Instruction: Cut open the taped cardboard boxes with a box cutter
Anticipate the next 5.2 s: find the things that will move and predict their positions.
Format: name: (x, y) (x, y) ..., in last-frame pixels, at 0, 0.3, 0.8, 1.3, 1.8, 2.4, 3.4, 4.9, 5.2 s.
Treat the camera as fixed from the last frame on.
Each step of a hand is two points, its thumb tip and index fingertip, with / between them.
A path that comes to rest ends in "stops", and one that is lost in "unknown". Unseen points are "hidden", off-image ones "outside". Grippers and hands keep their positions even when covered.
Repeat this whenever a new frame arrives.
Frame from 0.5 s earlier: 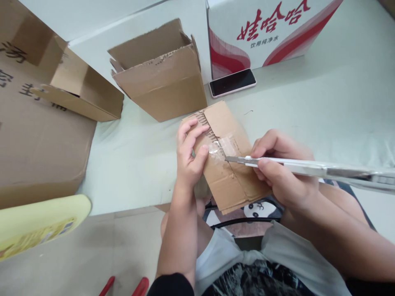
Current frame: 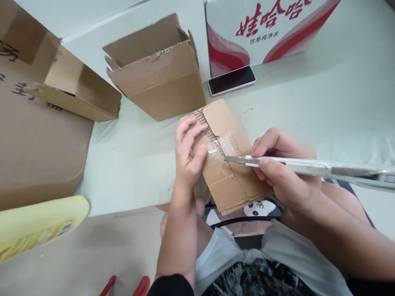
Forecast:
right hand: (250, 158)/(254, 164) (256, 154)/(257, 163) (259, 153)/(258, 162) stops

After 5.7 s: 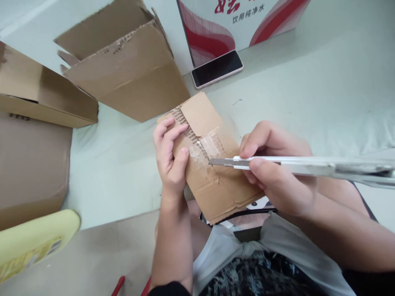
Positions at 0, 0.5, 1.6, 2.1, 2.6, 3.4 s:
white box cutter: (296, 166) (301, 177) (275, 204) (270, 208) (270, 209) (263, 190)
right hand: (238, 159)/(244, 165) (236, 166)/(243, 169) (218, 177)/(218, 177) (215, 183)/(213, 180) (214, 185)/(213, 183) (218, 163)/(225, 160)

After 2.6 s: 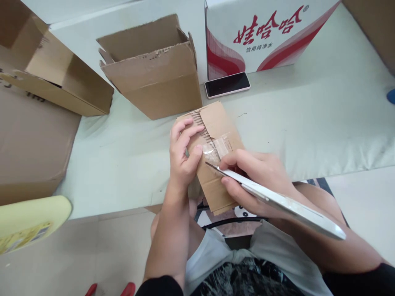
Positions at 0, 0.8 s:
white box cutter: (272, 197) (267, 182)
right hand: (225, 176)/(224, 175) (230, 158)/(237, 156)

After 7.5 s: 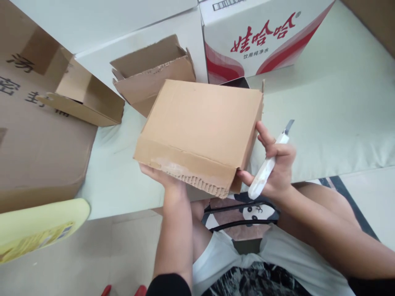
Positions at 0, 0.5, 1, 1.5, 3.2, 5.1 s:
white box cutter: (269, 164) (286, 161) (299, 158) (300, 154) (295, 171) (313, 174)
small taped cardboard box with torn flap: (201, 134) (210, 118) (235, 127) (236, 124) (231, 141) (224, 157)

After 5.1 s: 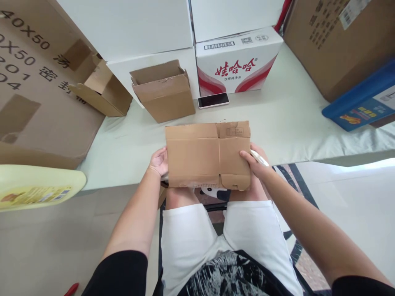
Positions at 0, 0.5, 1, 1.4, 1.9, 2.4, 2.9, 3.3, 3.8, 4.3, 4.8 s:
white box cutter: (259, 158) (387, 137) (339, 45) (245, 156) (212, 155) (211, 157) (211, 152) (225, 146) (245, 166) (264, 156) (265, 149)
small taped cardboard box with torn flap: (209, 155) (365, 80) (318, 22) (292, 78) stops
narrow cardboard box with notched flaps: (106, 90) (106, 90) (106, 90) (106, 90) (106, 90) (107, 92) (123, 126) (168, 143) (204, 153) (208, 154) (206, 147)
left hand: (167, 150)/(175, 141) (169, 146)/(177, 137) (169, 145)/(177, 138) (170, 145)/(177, 138) (162, 148)/(167, 147) (95, 104)/(88, 98) (100, 151)/(96, 150) (129, 175)/(129, 175) (153, 171)/(166, 164) (167, 156)/(167, 133) (161, 157)/(164, 148)
right hand: (241, 151)/(241, 150) (358, 115)/outside (310, 57)/(331, 52) (233, 153)/(235, 147) (206, 154)/(206, 154) (207, 154)/(205, 156) (203, 155)/(204, 148) (211, 145)/(215, 140) (226, 164)/(229, 171) (241, 158)/(253, 152) (243, 153)/(260, 143)

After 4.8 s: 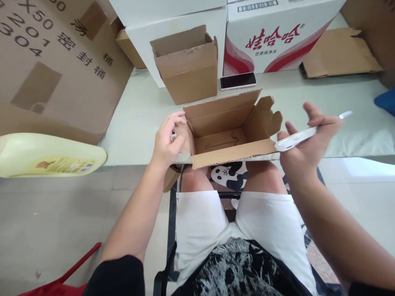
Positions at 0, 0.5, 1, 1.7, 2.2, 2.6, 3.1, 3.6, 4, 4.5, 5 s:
white box cutter: (309, 134) (286, 136) (271, 111) (282, 140) (268, 147) (292, 160) (281, 139) (260, 150) (256, 150) (265, 143) (264, 144)
narrow cardboard box with notched flaps: (230, 130) (229, 127) (231, 123) (221, 114) (231, 131) (237, 136) (232, 135) stops
left hand: (183, 136)/(186, 127) (193, 127)/(203, 113) (211, 136)/(208, 117) (203, 149)/(192, 119) (210, 145)/(205, 131) (227, 105)/(230, 97) (218, 104)/(228, 96) (219, 104)/(229, 96) (219, 106)/(228, 96) (222, 106)/(228, 97) (223, 106)/(227, 97)
right hand: (276, 138)/(304, 126) (261, 129)/(273, 128) (245, 123)/(262, 108) (269, 131)/(276, 132) (249, 148)/(261, 139) (265, 142)/(279, 148) (255, 125)/(249, 133) (232, 131)/(233, 133) (234, 142)/(232, 135) (232, 132)/(234, 134) (235, 138)/(233, 135)

